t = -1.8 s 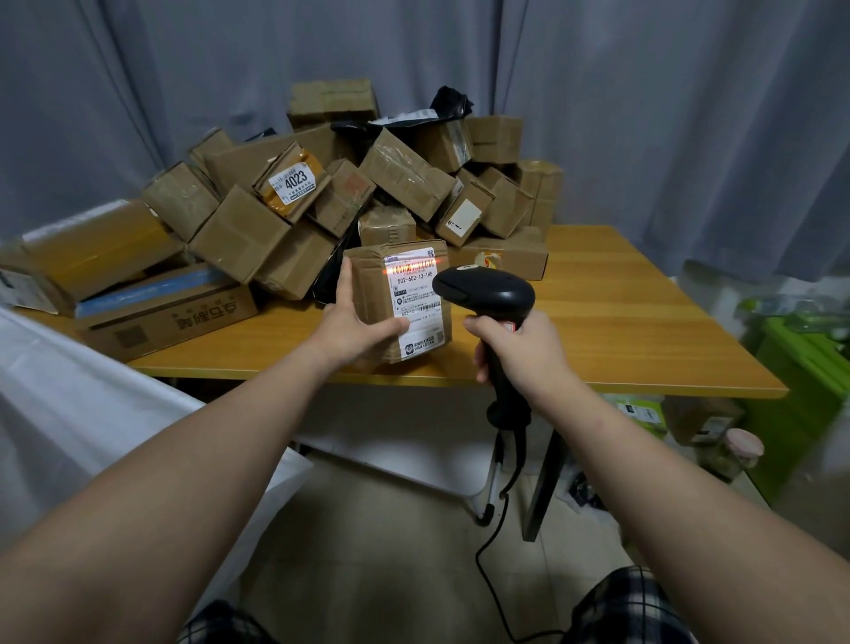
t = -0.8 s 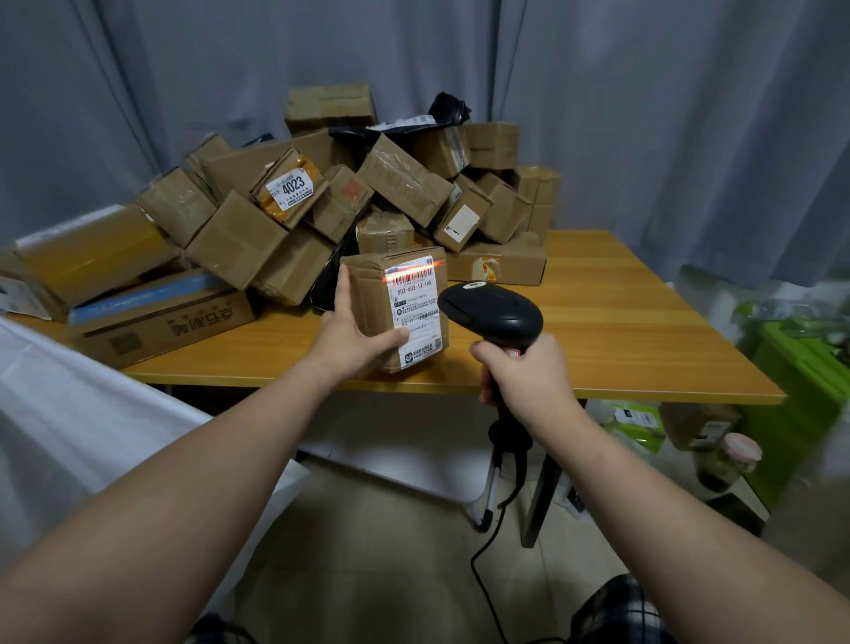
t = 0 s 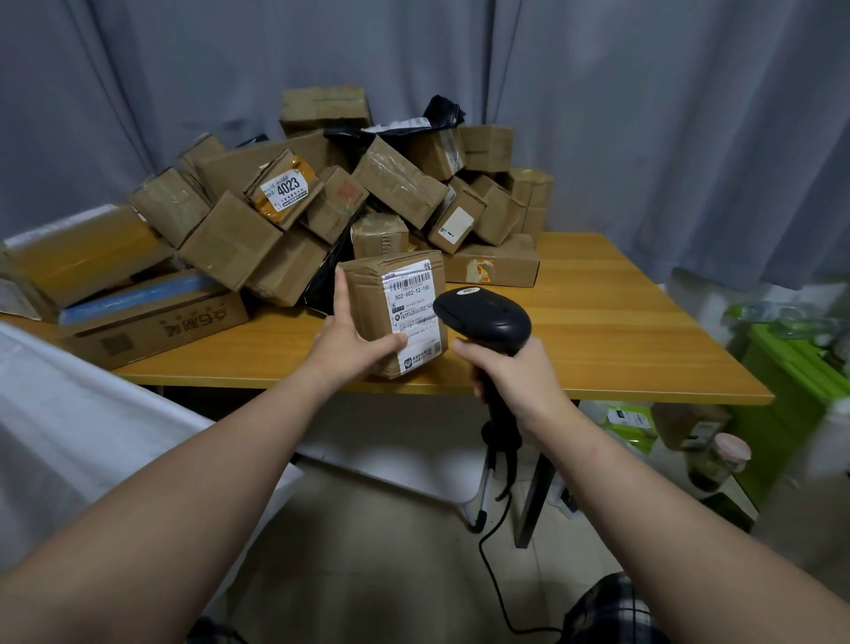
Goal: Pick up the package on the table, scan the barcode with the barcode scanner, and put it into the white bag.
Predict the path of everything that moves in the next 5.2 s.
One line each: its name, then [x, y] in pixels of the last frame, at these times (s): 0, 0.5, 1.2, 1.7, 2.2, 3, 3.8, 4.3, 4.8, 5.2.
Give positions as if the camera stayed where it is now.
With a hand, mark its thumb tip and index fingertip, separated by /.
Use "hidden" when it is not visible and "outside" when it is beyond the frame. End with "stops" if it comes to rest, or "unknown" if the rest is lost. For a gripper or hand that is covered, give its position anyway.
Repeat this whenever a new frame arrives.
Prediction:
black barcode scanner: [486, 327] [493, 323] [438, 304] [194, 374] [173, 426] [402, 305] [474, 264] [497, 307] [476, 305] [449, 318]
small cardboard box with white shipping label: [393, 313] [397, 311] [366, 299] [87, 421] [67, 532] hidden hidden hidden hidden hidden
cardboard box with label marked 150: [380, 238] [380, 238] [380, 238] [380, 238] [380, 238] [380, 238] [381, 269] [371, 319] [378, 335] [386, 322]
left hand: [413, 336]/[334, 254] [408, 336]/[336, 261] [387, 321]/[305, 263] [101, 437]/[18, 402] [95, 513]/[42, 485] [322, 320]/[305, 285] [411, 242]/[377, 217] [383, 383]/[426, 333] [372, 314]/[308, 296] [376, 303]/[341, 285]
right hand: [451, 347]/[460, 351] [465, 348]/[476, 363] [410, 331]/[421, 337] [178, 413]/[177, 409] [166, 456]/[170, 452] [377, 328]/[378, 323] [448, 284]/[450, 284] [464, 314]/[466, 319] [444, 318]/[451, 307] [417, 336]/[427, 317]

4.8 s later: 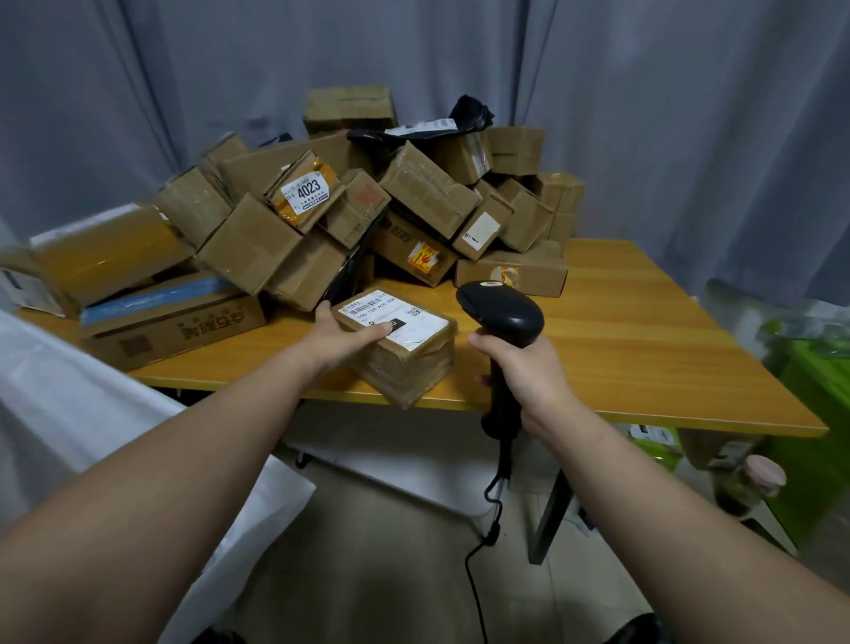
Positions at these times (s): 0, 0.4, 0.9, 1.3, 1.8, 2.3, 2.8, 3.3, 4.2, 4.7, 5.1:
black barcode scanner: [503, 320] [474, 334] [475, 343] [478, 355] [482, 357] [477, 359] [486, 358] [492, 352] [501, 356] [457, 349] [248, 376]
cardboard box with label marked 150: [397, 345] [406, 333] [407, 328] [400, 330] [402, 330] [402, 331] [403, 332] [404, 331] [409, 321] [390, 299] [153, 388]
left hand: [391, 324]/[326, 303] [397, 313]/[361, 292] [403, 302]/[390, 268] [391, 297]/[381, 264] [391, 295]/[382, 264] [390, 293]/[381, 263] [394, 295]/[381, 264] [395, 297]/[383, 266] [372, 287]/[372, 279] [341, 275]/[337, 260] [129, 357]/[109, 329]
right hand: [468, 333]/[475, 321] [439, 351]/[450, 331] [446, 362]/[453, 365] [452, 373]/[458, 385] [461, 377]/[466, 389] [460, 387]/[464, 396] [469, 385]/[471, 398] [474, 380]/[485, 402] [482, 387]/[485, 405] [434, 382]/[438, 387] [239, 412]/[245, 415]

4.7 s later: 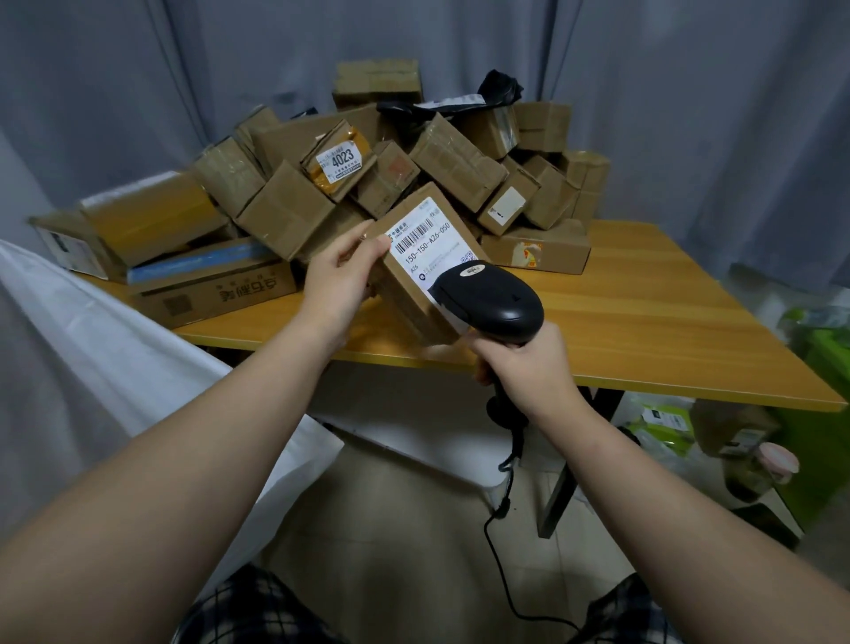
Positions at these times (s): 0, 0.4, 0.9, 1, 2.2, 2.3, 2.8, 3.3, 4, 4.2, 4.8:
black barcode scanner: [491, 308] [291, 330] [188, 386] [195, 380] [395, 233] [399, 239] [362, 216] [423, 264] [458, 259] [474, 295] [494, 298]
cardboard box with label marked 150: [425, 263] [197, 337] hidden hidden hidden hidden hidden hidden hidden hidden hidden
cardboard box with white label and 4302 sticker: [284, 210] [284, 210] [284, 210] [284, 210] [280, 195] [271, 212] [274, 243] [340, 295] [385, 294] [407, 317] [416, 300]
left hand: [382, 236]/[377, 223] [187, 305]/[167, 280] [144, 440]/[119, 405] [165, 420]/[135, 391] [312, 224]/[293, 150] [315, 237]/[289, 169] [286, 239]/[225, 237] [290, 241]/[309, 266] [365, 315]/[349, 247] [394, 309]/[393, 315] [394, 321]/[368, 288]
right hand: [468, 339]/[473, 343] [283, 363]/[288, 366] [190, 408]/[194, 403] [192, 403]/[196, 395] [376, 254]/[381, 248] [379, 259]/[386, 253] [338, 225]/[345, 218] [389, 274]/[394, 265] [422, 263]/[428, 253] [439, 298]/[450, 290] [455, 323]/[466, 297]

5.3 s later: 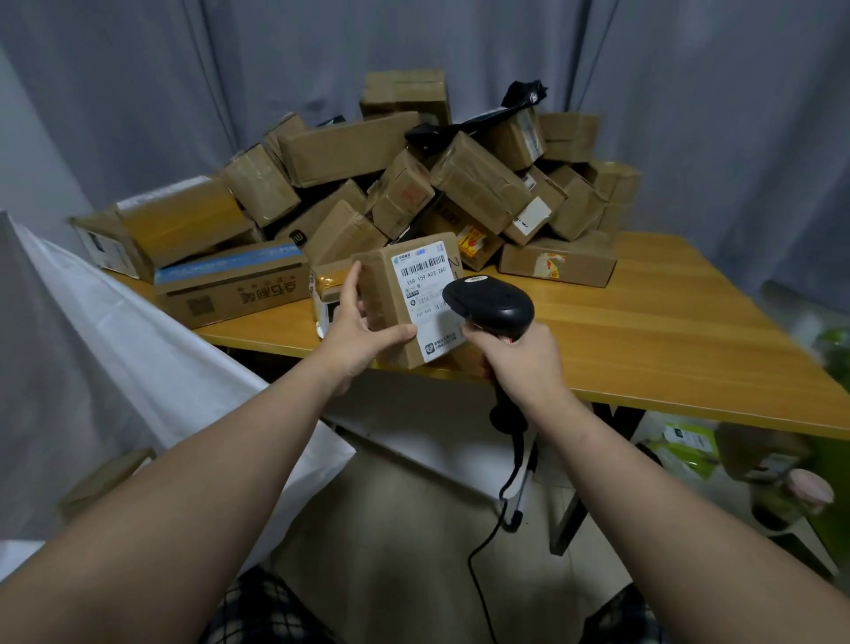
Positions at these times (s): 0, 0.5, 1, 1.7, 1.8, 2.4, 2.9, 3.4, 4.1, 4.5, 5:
black barcode scanner: [493, 313] [489, 305] [493, 301] [532, 294] [539, 292] [546, 301] [462, 289] [242, 351] [260, 369] [381, 322] [516, 304]
cardboard box with white label and 4302 sticker: [412, 300] [416, 297] [416, 295] [429, 286] [429, 286] [430, 285] [380, 279] [128, 364] [122, 511] [122, 511] hidden
yellow-taped cardboard box with 4023 and 122 labels: [335, 295] [335, 295] [335, 295] [335, 295] [335, 295] [335, 295] [335, 295] [335, 295] [335, 295] [335, 295] [425, 304]
left hand: [413, 333]/[357, 262] [419, 329]/[366, 255] [420, 327]/[367, 253] [439, 316]/[380, 237] [440, 316]/[381, 239] [442, 318]/[380, 237] [383, 315]/[317, 248] [104, 374]/[17, 341] [217, 402]/[208, 377] [323, 351]/[324, 319] [434, 365]/[444, 291]
right hand: [462, 326]/[469, 324] [461, 323]/[469, 324] [465, 322]/[471, 333] [501, 317]/[514, 336] [508, 316]/[519, 334] [516, 326]/[525, 339] [438, 323]/[439, 303] [228, 381]/[233, 373] [255, 394]/[263, 387] [367, 349]/[372, 341] [489, 322]/[493, 312]

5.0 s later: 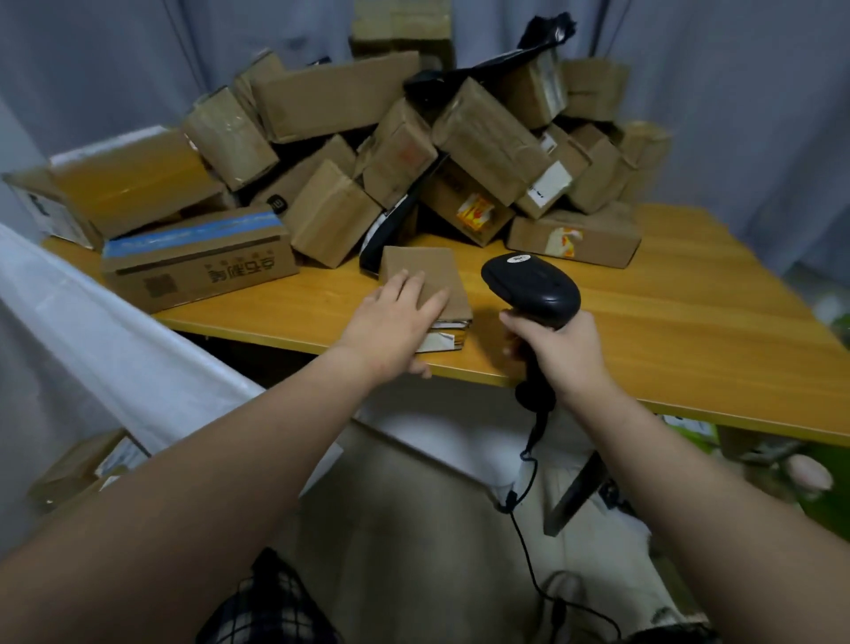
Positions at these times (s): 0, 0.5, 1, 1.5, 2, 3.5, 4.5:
black barcode scanner: [534, 296] [535, 305] [525, 321] [502, 330] [507, 333] [533, 319] [529, 321]
yellow-taped cardboard box with 4023 and 122 labels: [425, 295] [408, 301] [418, 316] [444, 340] [444, 344] [431, 270] [432, 266]
left hand: [433, 361]/[447, 275] [396, 346]/[402, 262] [402, 318]/[360, 306] [445, 321]/[406, 287] [427, 322]/[413, 274] [413, 252]/[389, 207] [416, 250]/[388, 203]
right hand: [500, 317]/[506, 304] [502, 326]/[508, 308] [488, 341]/[499, 316] [470, 365]/[477, 341] [477, 372]/[483, 345] [508, 350]/[516, 357] [498, 353]/[507, 356]

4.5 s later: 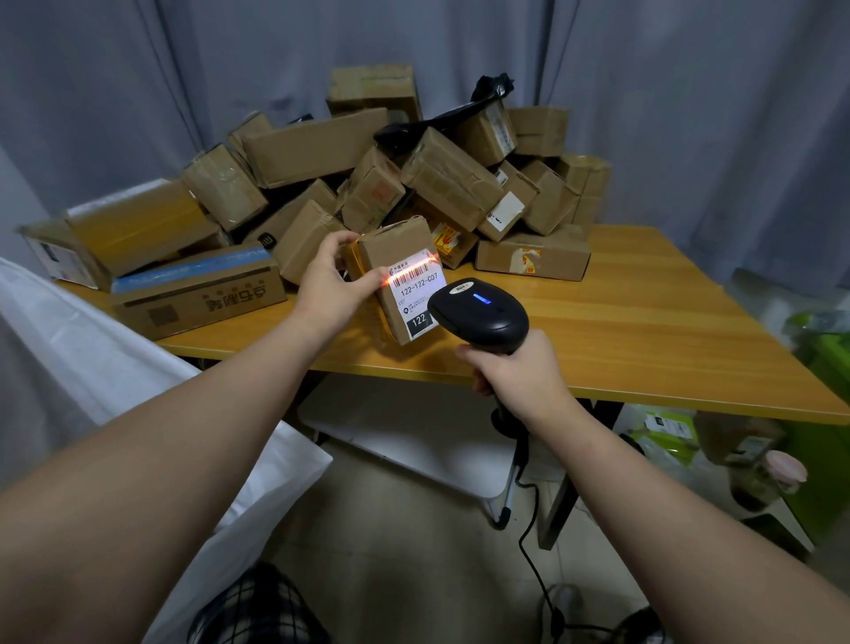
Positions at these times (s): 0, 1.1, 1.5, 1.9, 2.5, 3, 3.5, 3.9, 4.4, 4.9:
black barcode scanner: [481, 320] [168, 418] [184, 446] [180, 432] [285, 347] [460, 237] [477, 190] [480, 195] [517, 291] [525, 309]
yellow-taped cardboard box with 4023 and 122 labels: [400, 281] [124, 453] [85, 509] [81, 499] hidden hidden hidden hidden hidden hidden
small cardboard box with red print: [371, 190] [371, 190] [371, 190] [371, 190] [371, 190] [371, 190] [377, 181] [371, 152] [420, 321] [428, 328]
left hand: [386, 269]/[361, 232] [135, 461]/[105, 422] [105, 515]/[83, 468] [94, 549]/[86, 510] [232, 359]/[227, 352] [389, 258]/[380, 226] [395, 214]/[384, 164] [385, 171]/[368, 115] [436, 368]/[454, 306] [471, 316]/[398, 288]
right hand: [459, 350]/[464, 350] [161, 439]/[173, 426] [194, 470]/[205, 453] [191, 458]/[201, 453] [275, 373]/[287, 373] [439, 260]/[444, 258] [457, 208]/[460, 216] [457, 213]/[459, 221] [489, 300]/[494, 304] [495, 317]/[502, 315]

